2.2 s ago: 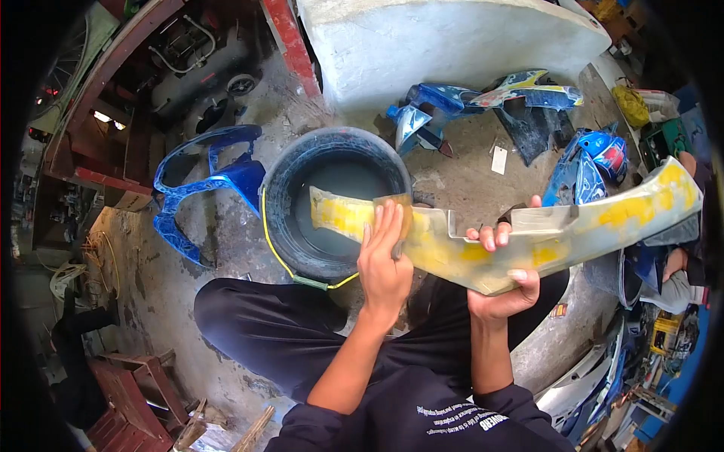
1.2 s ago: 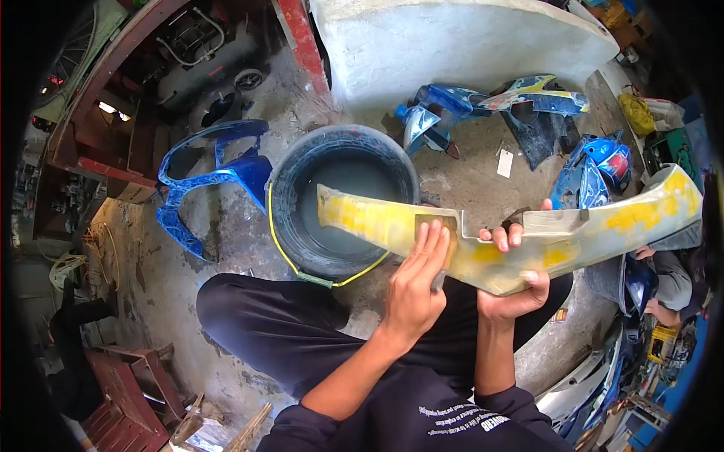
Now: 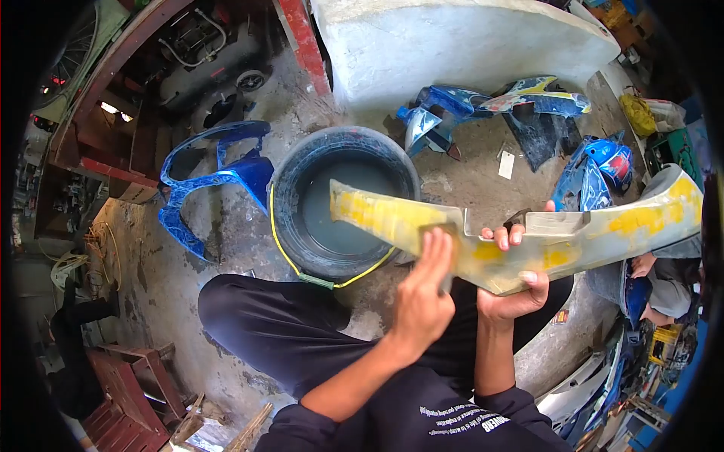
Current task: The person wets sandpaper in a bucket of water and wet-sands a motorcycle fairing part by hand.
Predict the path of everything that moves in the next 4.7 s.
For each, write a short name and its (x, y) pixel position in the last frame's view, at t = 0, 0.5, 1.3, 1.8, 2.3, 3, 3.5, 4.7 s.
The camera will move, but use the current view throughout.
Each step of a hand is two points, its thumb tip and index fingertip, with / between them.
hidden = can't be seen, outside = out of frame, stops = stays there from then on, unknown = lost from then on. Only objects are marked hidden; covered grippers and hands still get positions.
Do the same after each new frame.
brown sandpaper piece: (439, 238) (401, 206) (444, 233) (423, 215) (435, 232) (420, 219) (441, 235) (419, 217)
left hand: (427, 278)/(438, 228) (411, 254)/(414, 204) (434, 276)/(446, 225) (426, 263)/(428, 211) (428, 279)/(439, 226) (425, 270)/(428, 216) (435, 278)/(442, 225) (420, 266)/(429, 216)

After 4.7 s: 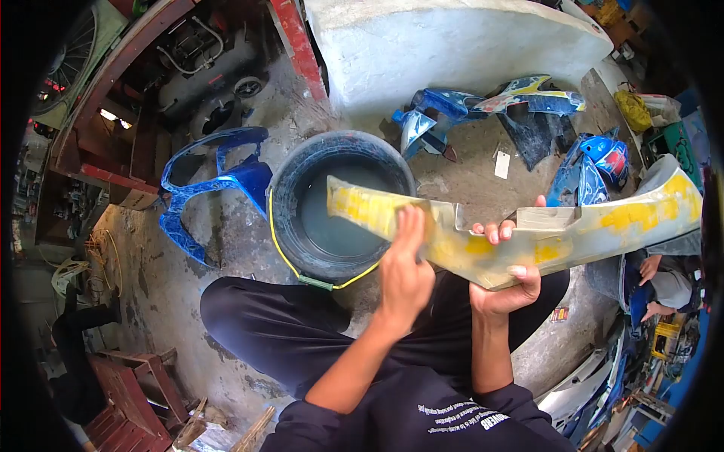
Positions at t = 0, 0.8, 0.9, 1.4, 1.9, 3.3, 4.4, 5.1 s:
yellow and grey fairing panel: (514, 250) (512, 245) (515, 244) (506, 245) (513, 243) hidden (509, 239) (506, 237)
brown sandpaper piece: (413, 217) (417, 219) (432, 243) (404, 219) (426, 241) (422, 234) (410, 216) (421, 229)
left hand: (415, 265)/(423, 216) (418, 264)/(421, 214) (423, 282)/(430, 232) (411, 263)/(414, 215) (414, 277)/(426, 231) (415, 277)/(426, 230) (409, 256)/(414, 207) (422, 273)/(426, 224)

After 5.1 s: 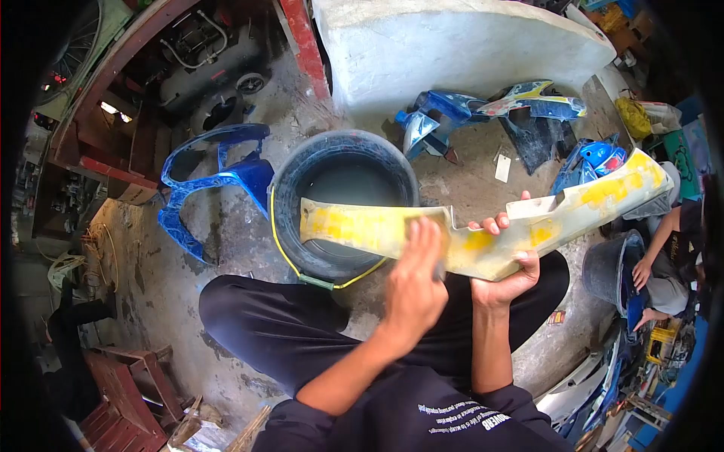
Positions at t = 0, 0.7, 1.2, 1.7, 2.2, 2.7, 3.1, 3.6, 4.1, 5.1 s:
yellow and grey fairing panel: (510, 238) (513, 240) (510, 240) (508, 242) (510, 244) (509, 243) (520, 241) (527, 247) (530, 247) (523, 249)
brown sandpaper piece: (427, 229) (437, 240) (401, 225) (452, 258) (406, 236) (410, 237) (418, 242) (377, 232) (423, 249) (393, 233)
left hand: (426, 273)/(431, 225) (431, 287)/(442, 238) (402, 267)/(407, 218) (438, 301)/(461, 259) (406, 275)/(416, 231) (405, 281)/(417, 237) (403, 283)/(427, 243) (376, 264)/(382, 223) (407, 283)/(426, 244) (391, 262)/(398, 224)
right hand: (522, 255)/(522, 192) (524, 258)/(526, 195) (522, 259)/(525, 199) (514, 261)/(525, 201) (518, 263)/(530, 205) (519, 260)/(526, 202) (534, 261)/(535, 201) (542, 264)/(542, 207) (541, 257)/(542, 204) (534, 264)/(537, 206)

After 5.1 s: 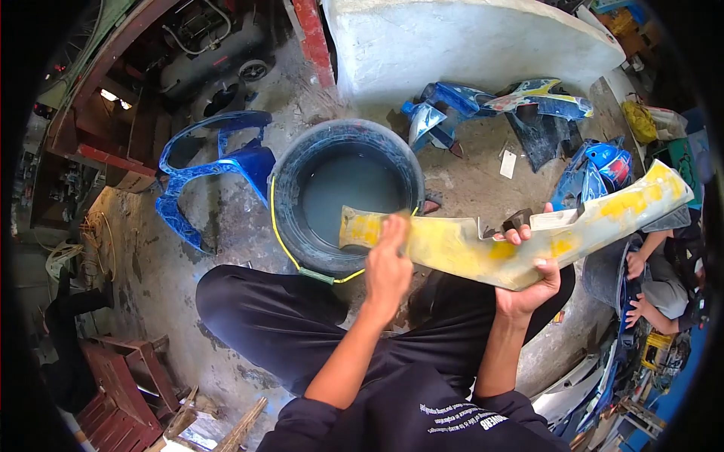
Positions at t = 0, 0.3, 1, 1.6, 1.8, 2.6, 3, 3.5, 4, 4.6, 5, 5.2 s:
yellow and grey fairing panel: (532, 249) (531, 249) (530, 249) (529, 248) (528, 247) (527, 248) (522, 248) (522, 248) (516, 246) stops
brown sandpaper piece: (397, 226) (393, 229) (396, 225) (391, 224) (402, 228) (429, 234) (391, 223) (431, 235) (390, 222) (383, 222) (406, 229) (392, 226)
left hand: (395, 256)/(402, 217) (391, 258)/(398, 219) (389, 256)/(403, 218) (387, 256)/(397, 219) (393, 260)/(409, 220) (400, 262)/(423, 227) (390, 258)/(406, 220) (407, 267)/(432, 231) (385, 252)/(395, 215) (378, 249)/(386, 215) (398, 265)/(416, 227) (389, 257)/(400, 220)
right hand: (543, 265)/(547, 206) (541, 266)/(546, 206) (540, 261)/(545, 205) (539, 264)/(544, 205) (537, 264)/(542, 205) (533, 265)/(539, 206) (532, 265)/(538, 206) (529, 264)/(536, 205) (522, 260)/(531, 202) unknown

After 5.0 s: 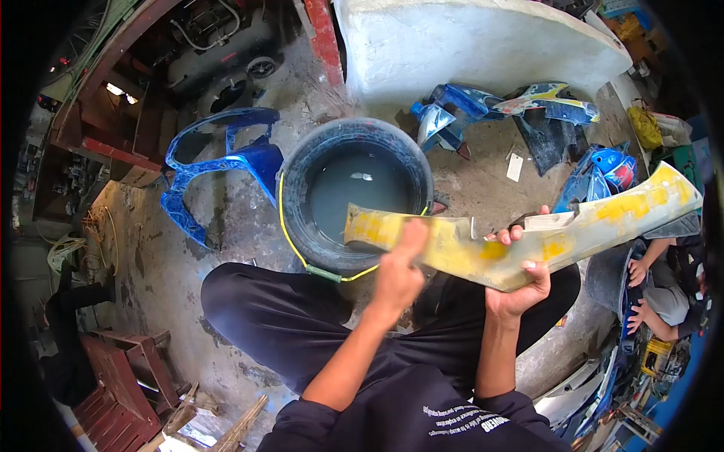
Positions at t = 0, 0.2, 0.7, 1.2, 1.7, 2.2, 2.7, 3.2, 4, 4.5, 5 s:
yellow and grey fairing panel: (524, 250) (524, 250) (526, 250) (527, 251) (524, 251) (526, 251) (521, 250) (526, 249) (485, 222) (479, 212) (480, 215)
brown sandpaper piece: (416, 229) (402, 226) (438, 237) (423, 229) (404, 219) (436, 232) (404, 219) (440, 234) (340, 212) (378, 199) (341, 188)
left hand: (408, 265)/(426, 228) (398, 258)/(410, 221) (415, 268)/(434, 228) (412, 261)/(428, 222) (398, 249)/(409, 210) (422, 267)/(442, 228) (403, 255)/(420, 215) (421, 265)/(447, 235) (335, 209)/(335, 215) (376, 201)/(382, 198) (344, 192)/(345, 182)

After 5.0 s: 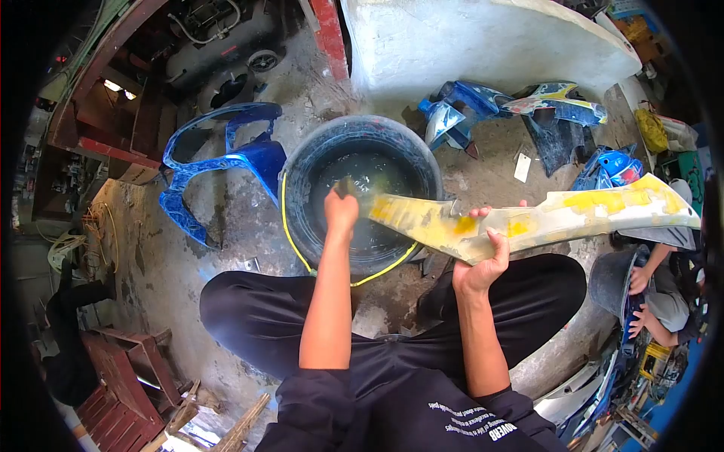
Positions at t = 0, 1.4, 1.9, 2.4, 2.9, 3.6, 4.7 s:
yellow and grey fairing panel: (492, 224) (506, 231) (525, 246) (527, 249) (518, 248) (531, 253) (531, 251)
brown sandpaper piece: (346, 189) (430, 223) (399, 222) (424, 230) (433, 239) (415, 243) (433, 250)
left hand: (350, 193)/(351, 182) (415, 258)/(438, 221) (392, 250)/(406, 213) (408, 263)/(431, 227) (423, 275)/(440, 235) (408, 277)/(419, 243) (422, 285)/(438, 246)
right hand: (491, 232)/(516, 201) (510, 237)/(527, 206) (534, 258)/(544, 214) (531, 263)/(544, 206) (524, 261)/(539, 209) (538, 267)/(548, 217) (484, 260)/(544, 218)

